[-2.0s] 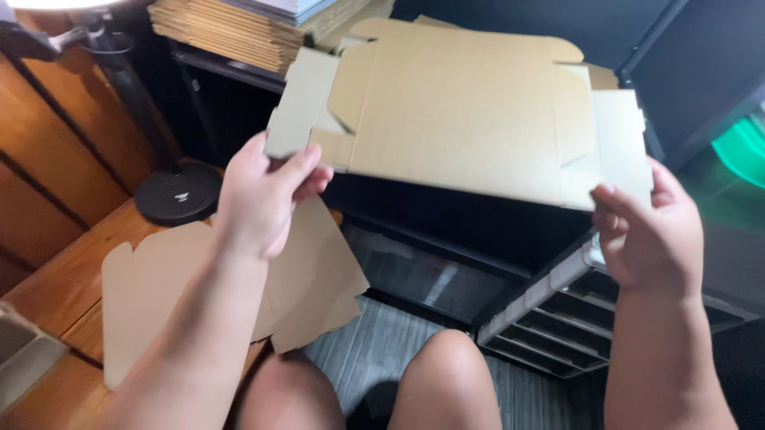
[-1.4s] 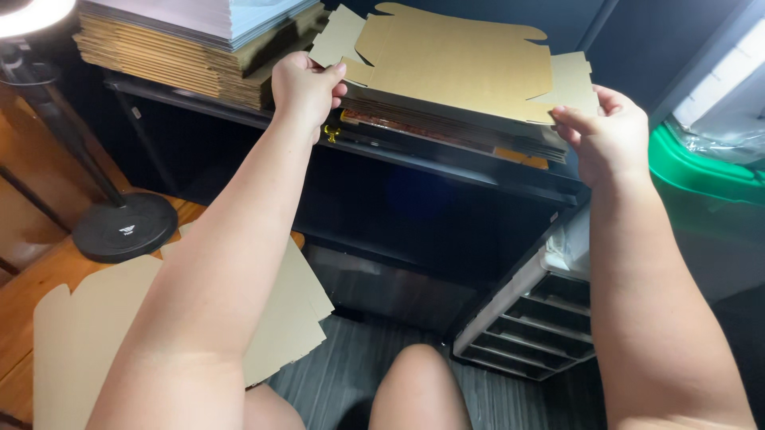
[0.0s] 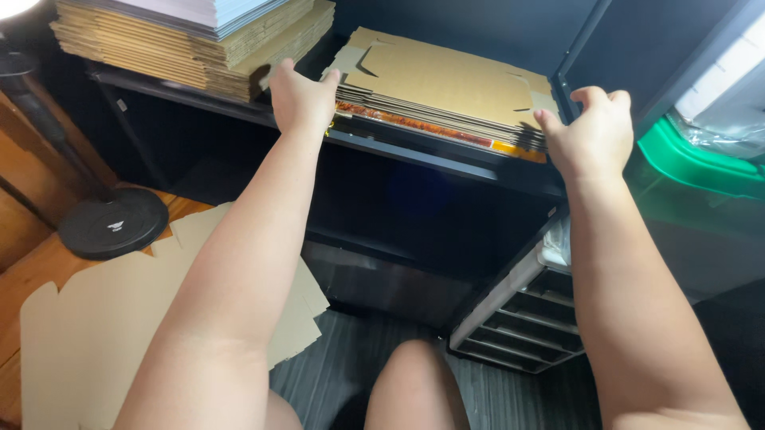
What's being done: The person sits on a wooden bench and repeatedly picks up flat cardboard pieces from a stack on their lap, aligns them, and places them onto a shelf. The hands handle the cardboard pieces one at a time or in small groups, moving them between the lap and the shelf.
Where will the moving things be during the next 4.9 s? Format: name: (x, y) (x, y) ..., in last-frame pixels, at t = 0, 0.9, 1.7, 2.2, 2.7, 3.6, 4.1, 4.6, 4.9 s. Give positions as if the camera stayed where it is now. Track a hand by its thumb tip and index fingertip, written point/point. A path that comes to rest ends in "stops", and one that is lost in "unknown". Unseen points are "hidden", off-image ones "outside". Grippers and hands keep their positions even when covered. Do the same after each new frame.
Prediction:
flat die-cut cardboard box blank: (161, 320) (161, 320) (150, 322) (145, 324) (151, 321) (192, 301) (199, 297) (205, 294) (207, 292)
left hand: (334, 69)/(287, 61) (120, 382)/(96, 379) outside outside outside (104, 374)/(79, 358) (126, 375)/(84, 357) (129, 373)/(90, 356) (128, 372)/(91, 356)
right hand: (539, 109)/(572, 99) (347, 292)/(346, 283) (323, 309)/(328, 295) (321, 310)/(324, 298) (311, 308)/(324, 296) (351, 280)/(355, 273) (331, 301)/(341, 287) (344, 296)/(354, 281) (355, 286)/(361, 275)

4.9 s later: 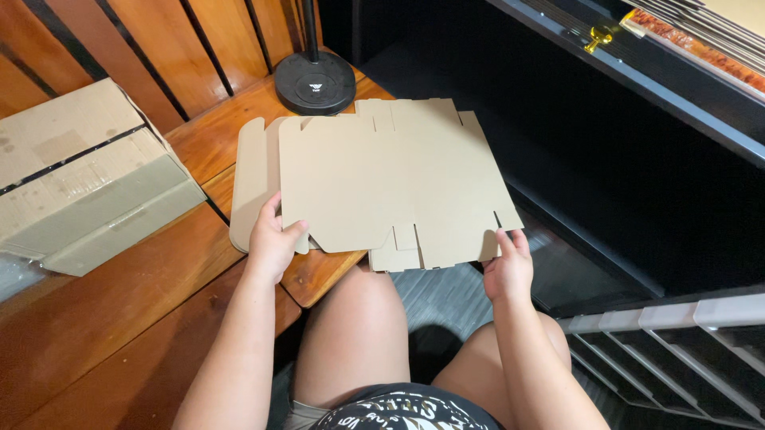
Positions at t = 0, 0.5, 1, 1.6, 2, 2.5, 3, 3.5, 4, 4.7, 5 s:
flat die-cut cardboard box blank: (394, 180) (394, 178) (364, 174) (362, 186) (370, 196) (415, 185) (405, 147) (400, 154) (404, 170) (676, 65) outside
left hand: (303, 220)/(279, 194) (299, 218)/(280, 193) (291, 209)/(282, 193) (299, 215)/(280, 203) (317, 190)/(311, 185) (360, 172)/(347, 159) (371, 160)/(351, 159) (353, 165)/(334, 168) (307, 200)/(293, 162) (567, 99)/(552, 14) outside
right hand: (502, 231)/(510, 223) (529, 226)/(488, 205) (407, 224)/(409, 207) (405, 228)/(405, 202) (427, 242)/(428, 213) (519, 220)/(480, 213) (493, 230)/(492, 227) (444, 228)/(471, 191) (487, 258)/(520, 202) outside outside

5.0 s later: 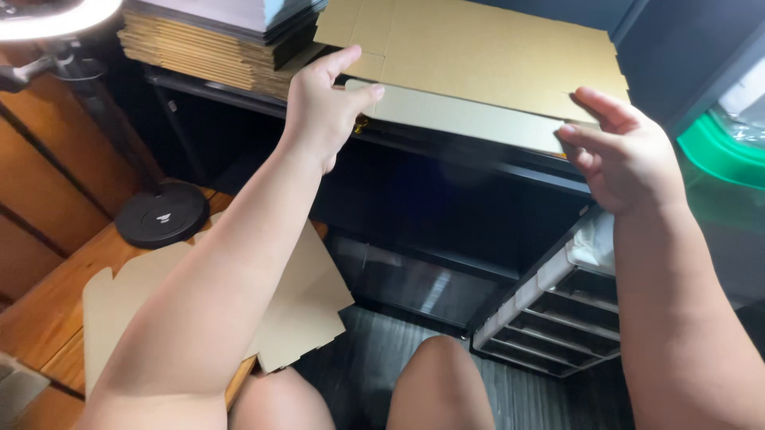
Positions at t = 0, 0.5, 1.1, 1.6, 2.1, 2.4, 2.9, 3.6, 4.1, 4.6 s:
flat die-cut cardboard box blank: (215, 305) (215, 305) (215, 305) (215, 305) (215, 305) (215, 305) (215, 305) (215, 305) (197, 303) (195, 304)
left hand: (377, 88)/(352, 47) (411, 61)/(395, 36) (412, 77)/(397, 66) (404, 87)/(397, 69) (399, 92)/(393, 76) (394, 72)/(378, 57) (250, 236)/(230, 214) (135, 410)/(87, 404) (136, 404)/(91, 398) (124, 406)/(85, 403)
right hand: (565, 134)/(582, 94) (555, 96)/(572, 74) (540, 109)/(557, 93) (550, 116)/(563, 98) (547, 122)/(565, 102) (562, 98)/(581, 89) (467, 182)/(461, 171) (365, 302)/(364, 293) (351, 299)/(354, 289) (343, 301)/(352, 292)

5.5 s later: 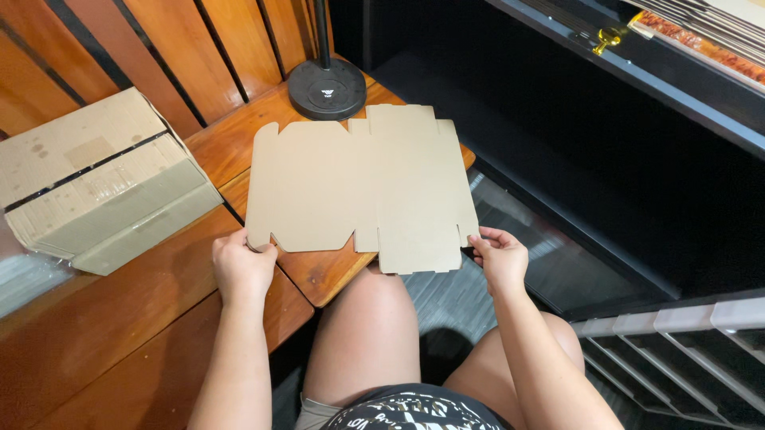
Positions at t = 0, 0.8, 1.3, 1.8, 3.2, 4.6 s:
flat die-cut cardboard box blank: (361, 188) (363, 187) (364, 186) (365, 187) (430, 174) (429, 163)
left hand: (267, 249)/(244, 232) (258, 248)/(239, 233) (255, 225)/(243, 220) (257, 224)/(245, 221) (389, 205)/(389, 199) (407, 186)/(388, 172)
right hand: (472, 237)/(480, 231) (472, 233)/(479, 225) (485, 229)/(484, 219) (473, 226)/(482, 215) (440, 263)/(454, 243) (455, 241)/(460, 228)

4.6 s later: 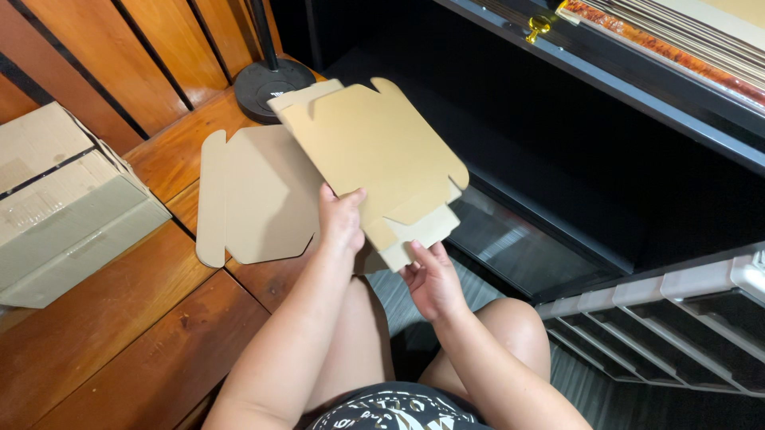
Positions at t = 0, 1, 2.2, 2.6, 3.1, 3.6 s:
flat die-cut cardboard box blank: (373, 165) (359, 167) (534, 168) (719, 45) outside outside
left hand: (364, 187)/(344, 174) (303, 186)/(283, 169) (382, 213)/(386, 222) (560, 36)/(547, 49) outside outside
right hand: (413, 240)/(419, 226) (433, 237)/(445, 229) (726, 313)/outside outside outside outside

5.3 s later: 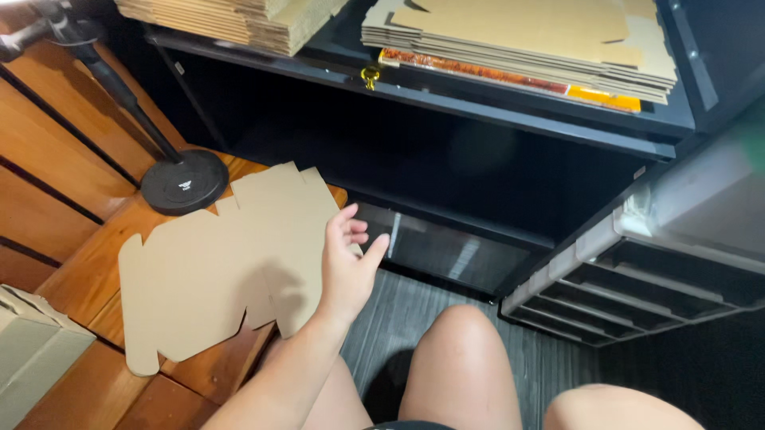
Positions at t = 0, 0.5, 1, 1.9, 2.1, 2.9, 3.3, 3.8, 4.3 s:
left hand: (383, 237)/(352, 208) (354, 293)/(327, 266) (336, 296)/(310, 269) (174, 352)/(135, 346) (171, 355)/(128, 349) (162, 356)/(128, 352) stops

